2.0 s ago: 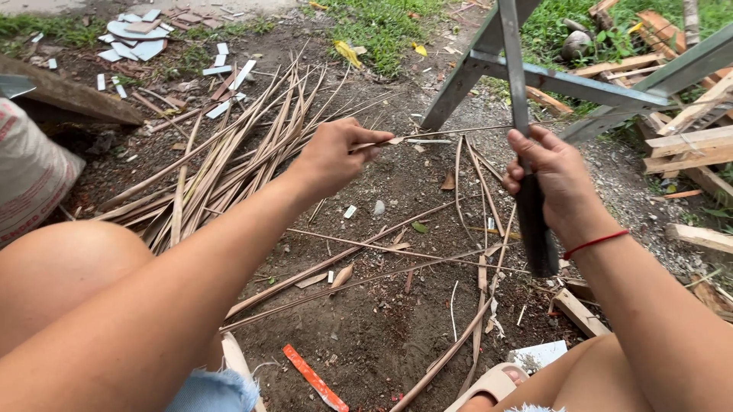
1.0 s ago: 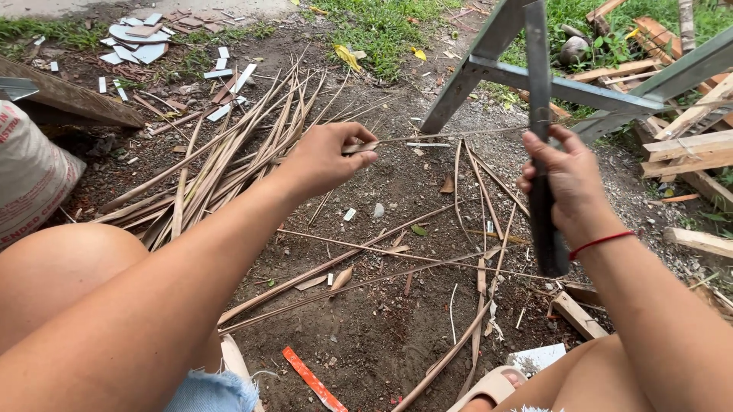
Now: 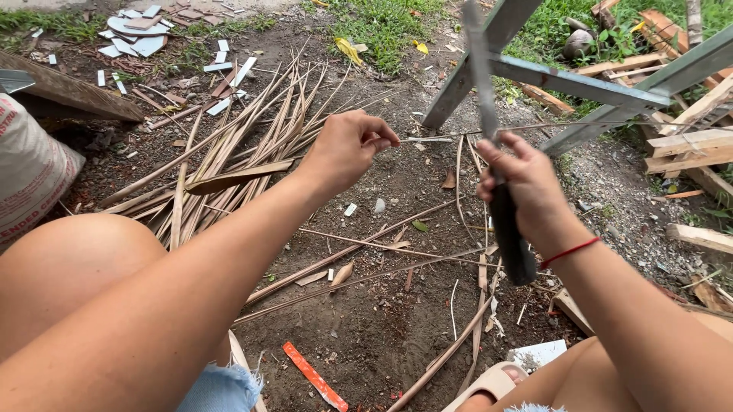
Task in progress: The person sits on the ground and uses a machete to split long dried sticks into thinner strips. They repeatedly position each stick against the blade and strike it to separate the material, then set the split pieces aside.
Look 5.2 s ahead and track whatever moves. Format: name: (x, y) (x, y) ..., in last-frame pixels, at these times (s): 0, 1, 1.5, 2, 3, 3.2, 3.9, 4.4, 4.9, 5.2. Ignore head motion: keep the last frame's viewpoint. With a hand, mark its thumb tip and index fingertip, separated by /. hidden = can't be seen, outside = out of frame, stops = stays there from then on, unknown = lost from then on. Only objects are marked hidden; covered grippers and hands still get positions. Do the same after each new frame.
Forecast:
machete with black handle: (491, 135) (579, 115) (461, 143) (498, 126) (557, 120) (524, 123) (547, 117) (461, 145) (512, 129) (490, 134)
dried palm leaflet with thin midrib: (395, 141) (373, 144) (390, 154) (391, 154) (373, 157) (388, 156) (381, 153) (391, 153) (388, 146) (394, 149)
left hand: (387, 144)/(393, 146) (360, 148)/(368, 152) (387, 154)/(395, 161) (383, 151)/(390, 160) (368, 159)/(371, 171) (386, 156)/(388, 166) (380, 154)/(378, 160) (390, 154)/(390, 157) (386, 150)/(386, 154) (391, 153)/(393, 155)
right hand: (485, 147)/(485, 135) (569, 121)/(572, 123) (457, 163)/(457, 147) (497, 147)/(504, 128) (547, 132)/(557, 121) (513, 136)/(521, 125) (535, 122)/(542, 115) (457, 164)/(459, 148) (504, 137)/(503, 129) (484, 147)/(483, 131)

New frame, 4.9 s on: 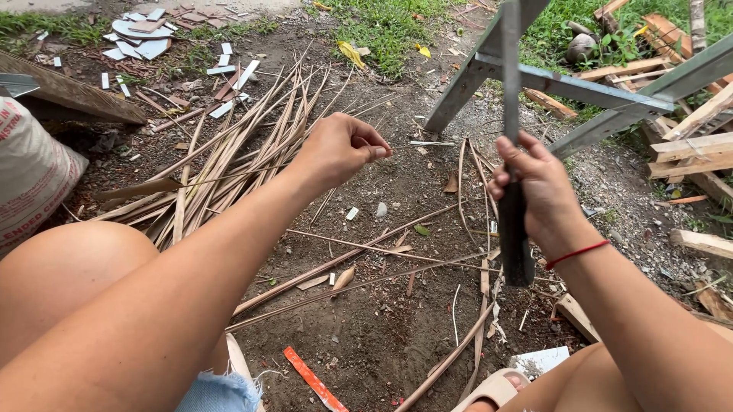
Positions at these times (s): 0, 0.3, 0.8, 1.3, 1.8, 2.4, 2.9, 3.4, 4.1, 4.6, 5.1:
machete with black handle: (511, 132) (489, 136) (482, 137) (494, 133) (498, 134) (554, 127) (631, 125) (525, 134) (540, 137) (615, 129) (558, 133)
dried palm leaflet with thin midrib: (387, 149) (393, 151) (391, 146) (394, 154) (389, 149) (364, 151) (344, 151) (361, 155) (354, 150) (323, 135) (338, 133)
left hand: (385, 153)/(385, 157) (390, 155)/(392, 157) (387, 149)/(389, 151) (388, 155)/(390, 158) (384, 153)/(385, 155) (358, 151)/(358, 155) (337, 152)/(341, 153) (353, 157)/(358, 160) (348, 153)/(352, 153) (315, 136)/(318, 137) (331, 137)/(334, 136)
right hand: (503, 139)/(502, 131) (483, 149)/(482, 133) (477, 154)/(477, 137) (488, 149)/(490, 130) (493, 148)/(496, 129) (546, 137)/(551, 125) (619, 123)/(624, 126) (522, 145)/(516, 135) (535, 147)/(538, 133) (609, 129)/(607, 142) (560, 133)/(541, 141)

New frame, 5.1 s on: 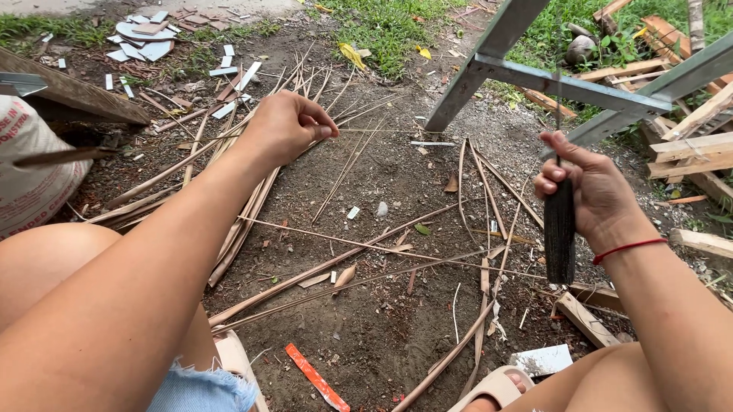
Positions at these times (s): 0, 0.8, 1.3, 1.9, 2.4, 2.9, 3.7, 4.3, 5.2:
machete with black handle: (558, 132) (520, 134) (596, 136) (601, 132) (597, 130) (598, 128) (539, 123) (443, 136) (471, 121)
dried palm leaflet with thin midrib: (338, 130) (347, 141) (299, 130) (316, 126) (316, 125) (321, 127) (356, 122) (341, 91) (371, 138)
left hand: (331, 135)/(334, 134) (341, 141)/(343, 145) (292, 131)/(292, 133) (309, 128)/(310, 128) (309, 128)/(312, 127) (312, 129)/(314, 130) (359, 124)/(355, 127) (343, 82)/(342, 85) (375, 129)/(387, 146)
right hand: (560, 131)/(541, 139) (519, 145)/(513, 140) (589, 141)/(590, 149) (599, 132)/(585, 137) (597, 130)/(582, 134) (600, 129)/(596, 134) (552, 121)/(515, 135) (447, 152)/(423, 138) (472, 129)/(455, 127)

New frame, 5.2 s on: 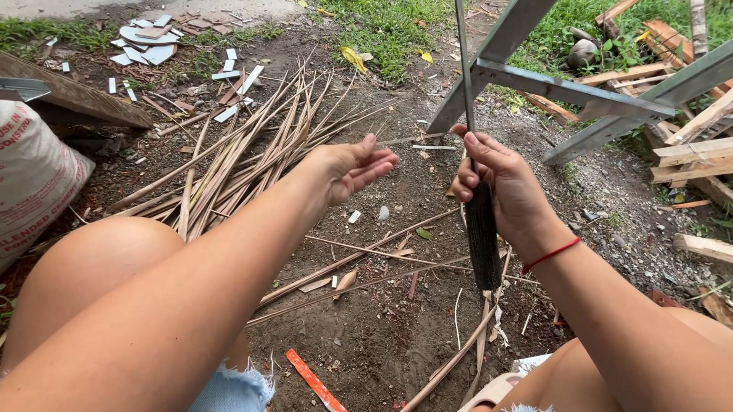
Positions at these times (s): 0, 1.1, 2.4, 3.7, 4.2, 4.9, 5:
machete with black handle: (471, 128) (451, 218) (426, 239) (438, 158) (470, 137) (567, 134) (573, 135)
dried palm leaflet with thin midrib: (387, 254) (387, 254) (386, 231) (439, 173) (480, 181) (522, 192) (525, 185)
left hand: (376, 136)/(388, 152) (426, 200)/(422, 189) (317, 281)/(306, 264) (410, 203)/(411, 185) (445, 161)/(454, 158) (463, 179)/(466, 179) (461, 179)/(467, 180)
right hand: (472, 136)/(455, 134) (457, 239)/(464, 243) (426, 250)/(422, 248) (433, 163)/(427, 171) (465, 140)/(453, 147) (568, 152)/(546, 148) (583, 151)/(566, 143)

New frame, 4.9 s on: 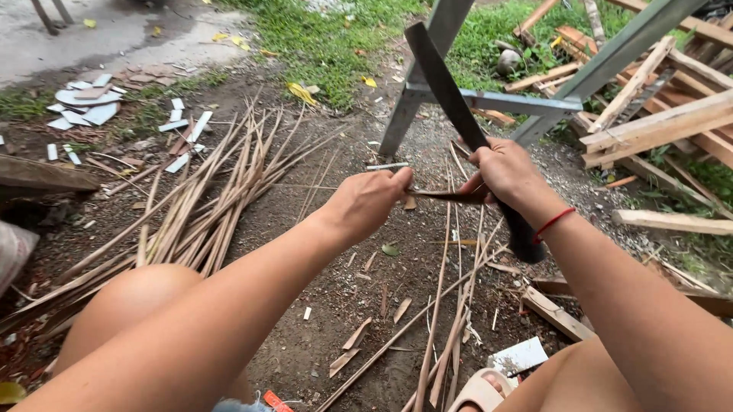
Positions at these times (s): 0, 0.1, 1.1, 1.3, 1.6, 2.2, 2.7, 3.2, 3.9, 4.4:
machete with black handle: (475, 137) (481, 138) (415, 185) (419, 183) (423, 178) (424, 183) (421, 195) (429, 189) (431, 192) (489, 174)
left hand: (392, 188)/(395, 187) (390, 188)/(396, 188) (407, 189)/(415, 191) (412, 188)/(420, 184) (415, 188)/(421, 181) (414, 191)/(421, 185) (406, 204)/(412, 198) (414, 200)/(421, 194) (410, 199)/(417, 194) (392, 207)/(400, 207)
right hand: (478, 153)/(462, 152) (489, 151)/(478, 145) (408, 200)/(410, 193) (413, 198)/(417, 183) (415, 195)/(422, 178) (417, 200)/(435, 170) (413, 212)/(429, 184) (420, 206)/(426, 198) (427, 209)/(436, 195) (481, 184)/(492, 168)

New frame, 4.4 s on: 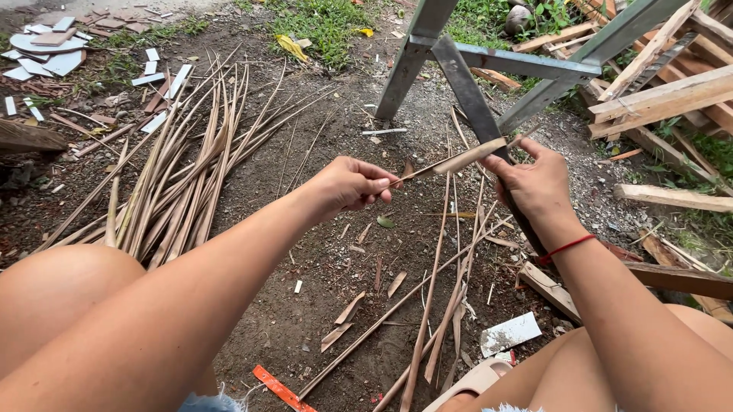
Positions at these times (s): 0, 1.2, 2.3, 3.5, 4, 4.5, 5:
machete with black handle: (495, 149) (422, 172) (506, 150) (523, 162) (453, 148) (414, 173) (451, 149)
dried palm leaflet with thin midrib: (401, 180) (409, 175) (412, 178) (392, 177) (397, 156) (391, 171) (407, 164)
left hand: (387, 183)/(397, 183) (397, 181)/(404, 183) (403, 178)/(412, 183) (383, 172)/(389, 180) (386, 160)/(390, 162) (390, 165)/(397, 162) (395, 165)/(405, 166)
right hand: (486, 159)/(498, 142) (422, 188)/(438, 177) (495, 150)/(497, 165) (515, 140)/(516, 160) (448, 160)/(452, 156) (407, 194)/(424, 159) (440, 168)/(450, 148)

